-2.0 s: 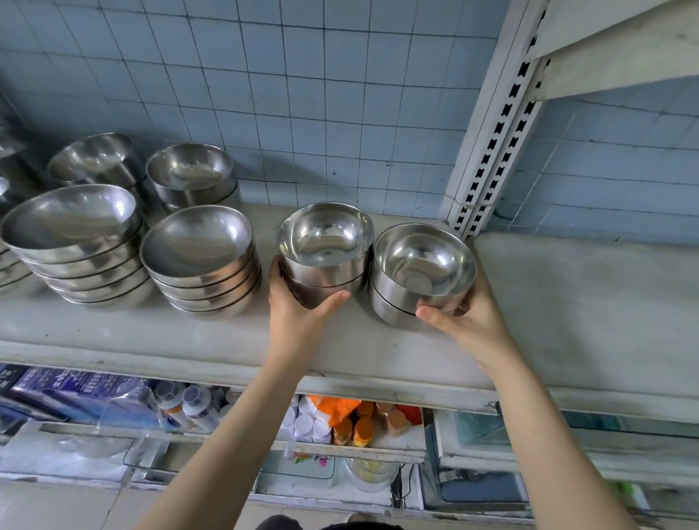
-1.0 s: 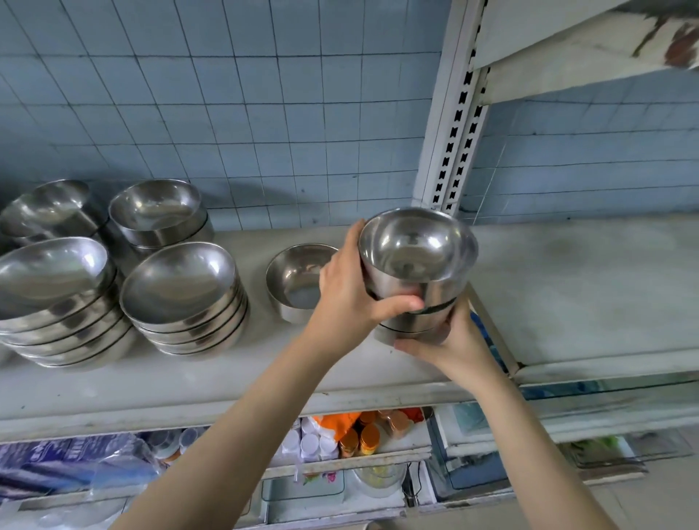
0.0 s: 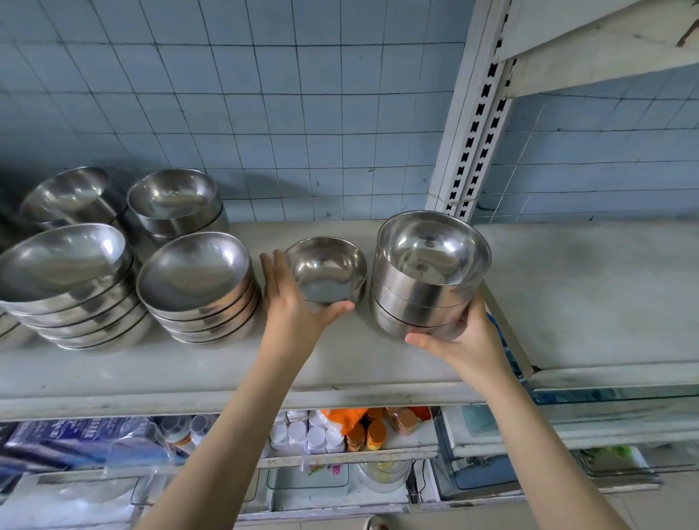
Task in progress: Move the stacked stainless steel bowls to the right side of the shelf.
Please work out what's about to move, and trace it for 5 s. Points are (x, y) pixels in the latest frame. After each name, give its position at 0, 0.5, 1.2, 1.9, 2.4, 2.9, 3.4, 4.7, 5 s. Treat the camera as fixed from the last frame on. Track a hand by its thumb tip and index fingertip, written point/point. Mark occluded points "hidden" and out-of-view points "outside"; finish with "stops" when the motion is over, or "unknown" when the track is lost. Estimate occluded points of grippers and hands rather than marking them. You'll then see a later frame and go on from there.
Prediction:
nested pair of steel bowls: (421, 311) (421, 313) (387, 308) (339, 287) (339, 289) (335, 283) (335, 284) (392, 241) (392, 240)
straight-sided steel bowl: (431, 259) (430, 261) (393, 281) (341, 261) (342, 261) (339, 256) (336, 260) (396, 215) (395, 214)
straight-sided steel bowl: (323, 273) (363, 178) (419, 219) (329, 205) (329, 204) (329, 205) (330, 231) (400, 190) (399, 190)
straight-sided steel bowl: (174, 201) (174, 201) (174, 201) (174, 201) (177, 204) (224, 123) (327, 174) (408, 146) (407, 143)
left hand: (353, 305)/(282, 254) (372, 224)/(304, 156) (405, 260)/(368, 168) (211, 189)/(170, 149) (216, 211)/(178, 170) (253, 121)/(234, 50) (356, 198)/(356, 143) (445, 159)/(417, 106) (459, 156)/(424, 90)
right hand: (407, 341)/(444, 279) (409, 341)/(442, 279) (381, 331)/(413, 263) (312, 309)/(348, 256) (304, 306)/(350, 252) (299, 305)/(348, 249) (302, 302)/(357, 245) (394, 251)/(415, 203) (399, 250)/(430, 217)

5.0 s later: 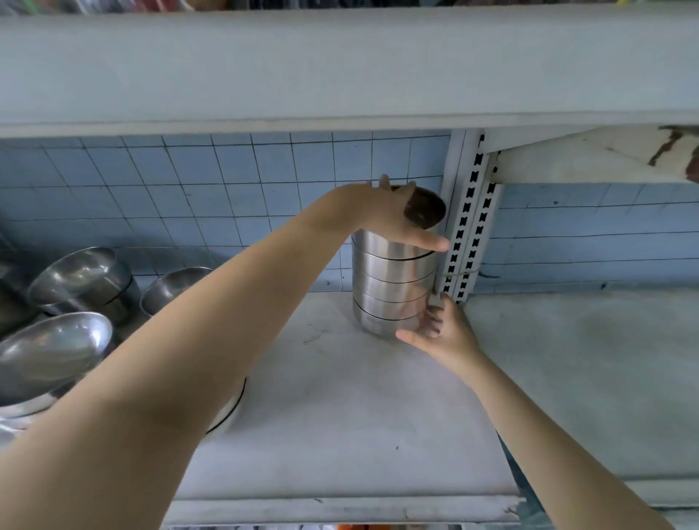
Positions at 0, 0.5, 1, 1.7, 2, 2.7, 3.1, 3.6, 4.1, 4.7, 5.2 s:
straight-sided steel bowl: (78, 280) (78, 280) (60, 283) (86, 255) (166, 275) (180, 295) stops
straight-sided steel bowl: (104, 306) (104, 306) (104, 306) (104, 306) (104, 306) (92, 303) (101, 302) (101, 303) (73, 289) (163, 265) (163, 269)
left hand: (447, 246)/(413, 179) (190, 278)/(179, 219) (89, 283)/(89, 250) (115, 265)/(109, 215) (173, 299)/(197, 232) (85, 305)/(103, 267) (112, 314)/(114, 280) (116, 306)/(103, 273) (92, 285)/(103, 276) (177, 289)/(190, 230) (184, 288)/(189, 227)
right hand: (394, 332)/(429, 292) (287, 308)/(291, 295) (178, 276)/(208, 290) (227, 285)/(227, 291) (244, 262)/(238, 291) (202, 260)/(228, 258) (171, 305)/(218, 253) (165, 310)/(224, 250) (181, 319)/(227, 262) (194, 264)/(228, 251) (198, 265)/(206, 247)

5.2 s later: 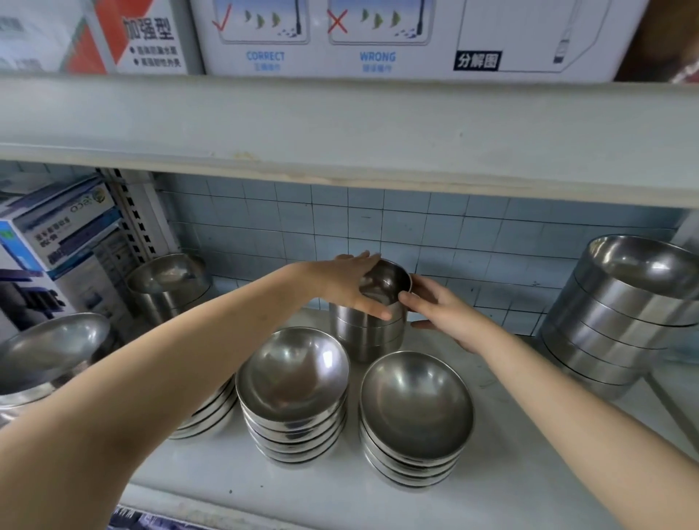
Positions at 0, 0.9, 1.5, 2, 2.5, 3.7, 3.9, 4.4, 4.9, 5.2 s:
straight-sided steel bowl: (369, 293) (319, 298) stops
straight-sided steel bowl: (167, 283) (158, 282) (165, 279) (205, 253) (341, 259) (314, 267) stops
straight-sided steel bowl: (177, 310) (177, 310) (177, 310) (177, 310) (177, 310) (177, 310) (177, 310) (170, 300) (180, 273) (223, 234)
left hand: (391, 315)/(378, 250) (212, 287)/(187, 241) (204, 291)/(196, 268) (241, 257)/(225, 228) (364, 283)/(360, 231) (281, 260)/(286, 209) (210, 276)/(211, 251) (205, 300)/(181, 291) (203, 275)/(192, 261) (239, 243)/(247, 219)
right hand: (398, 293)/(397, 274) (341, 304)/(381, 240) (341, 303)/(389, 250) (363, 324)/(394, 249) (369, 330)/(371, 294) (331, 299)/(348, 249) (330, 301)/(342, 250) (325, 303)/(344, 251) (315, 302)/(343, 252) (321, 303)/(346, 253)

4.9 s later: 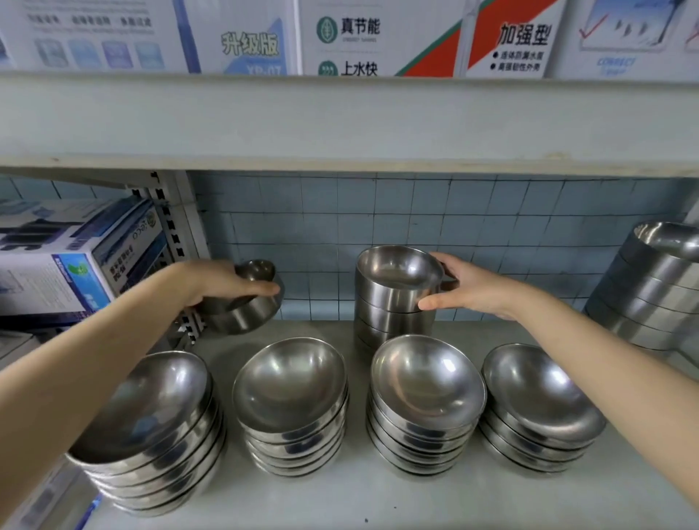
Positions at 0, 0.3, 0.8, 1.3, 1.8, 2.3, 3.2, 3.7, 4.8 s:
nested pair of steel bowls: (633, 328) (633, 328) (633, 328) (633, 328) (633, 328) (633, 328) outside outside outside
straight-sided steel bowl: (647, 303) (647, 303) (647, 303) (647, 303) (647, 303) (647, 303) outside outside outside
straight-sided steel bowl: (659, 281) (659, 281) (659, 281) (659, 281) (659, 281) (659, 281) outside outside outside
straight-sided steel bowl: (668, 251) (668, 251) (668, 251) (668, 251) (668, 251) (668, 251) outside outside outside
straight-sided steel bowl: (399, 276) (398, 278) (396, 293) (396, 293) (400, 287) stops
straight-sided steel bowl: (240, 298) (313, 252) (405, 255) (402, 256) (384, 252) stops
left hand: (280, 296)/(249, 284) (358, 255)/(329, 233) (442, 267)/(414, 235) (434, 275)/(410, 211) (530, 286)/(500, 220) (657, 355)/(578, 292) outside/(650, 363) outside/(633, 361) outside
right hand: (417, 309)/(414, 259) (418, 310)/(416, 260) (414, 307)/(417, 267) (412, 305)/(415, 267) (605, 309)/(578, 267) outside outside outside outside

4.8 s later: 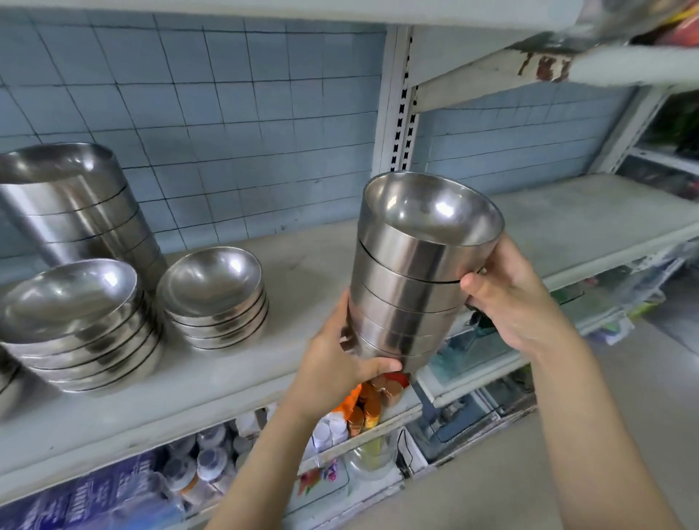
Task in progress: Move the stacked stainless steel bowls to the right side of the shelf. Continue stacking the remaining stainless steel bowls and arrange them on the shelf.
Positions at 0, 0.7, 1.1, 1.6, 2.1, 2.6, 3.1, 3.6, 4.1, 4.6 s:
nested pair of steel bowls: (395, 348) (583, 319) (525, 266) (478, 235) (453, 216) (452, 213) (454, 210) stops
straight-sided steel bowl: (404, 316) (600, 293) (534, 243) (482, 213) (454, 191) (452, 189) (454, 187) (450, 183) stops
straight-sided steel bowl: (413, 285) (611, 266) (537, 220) (481, 193) (451, 172) (449, 171) (452, 169) stops
straight-sided steel bowl: (429, 225) (629, 207) (541, 176) (479, 158) (446, 145) (444, 144) stops
left hand: (402, 365)/(367, 284) (609, 337)/(554, 270) (557, 271)/(500, 231) (505, 237)/(459, 211) (471, 218)/(441, 199) (454, 222)/(441, 204) (464, 215)/(427, 195) (438, 232)/(411, 215) (206, 222)/(142, 192) (84, 190)/outside
right hand: (454, 277)/(453, 224) outside/(682, 196) (598, 202)/(580, 161) (515, 181)/(513, 143) (483, 160)/(482, 128) (482, 150)/(478, 125) (489, 149)/(483, 125) (499, 190)/(498, 184) (314, 214)/(301, 195) (161, 217)/(162, 193)

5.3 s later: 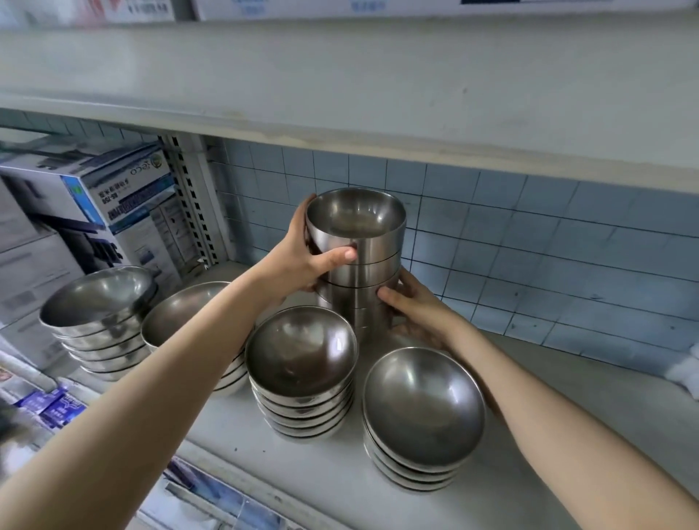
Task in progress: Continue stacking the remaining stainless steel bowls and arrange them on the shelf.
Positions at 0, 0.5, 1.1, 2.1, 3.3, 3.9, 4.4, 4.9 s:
straight-sided steel bowl: (360, 323) (465, 355) outside outside outside outside outside outside
straight-sided steel bowl: (358, 309) (470, 339) outside outside outside outside outside outside
straight-sided steel bowl: (357, 294) (477, 319) outside hidden outside outside outside outside
straight-sided steel bowl: (357, 270) (485, 291) outside hidden outside outside outside outside
straight-sided steel bowl: (356, 224) (501, 225) outside hidden outside outside outside outside
left hand: (356, 251)/(322, 196) (491, 273)/(454, 181) unknown
right hand: (370, 293)/(375, 264) (506, 322)/(503, 271) unknown

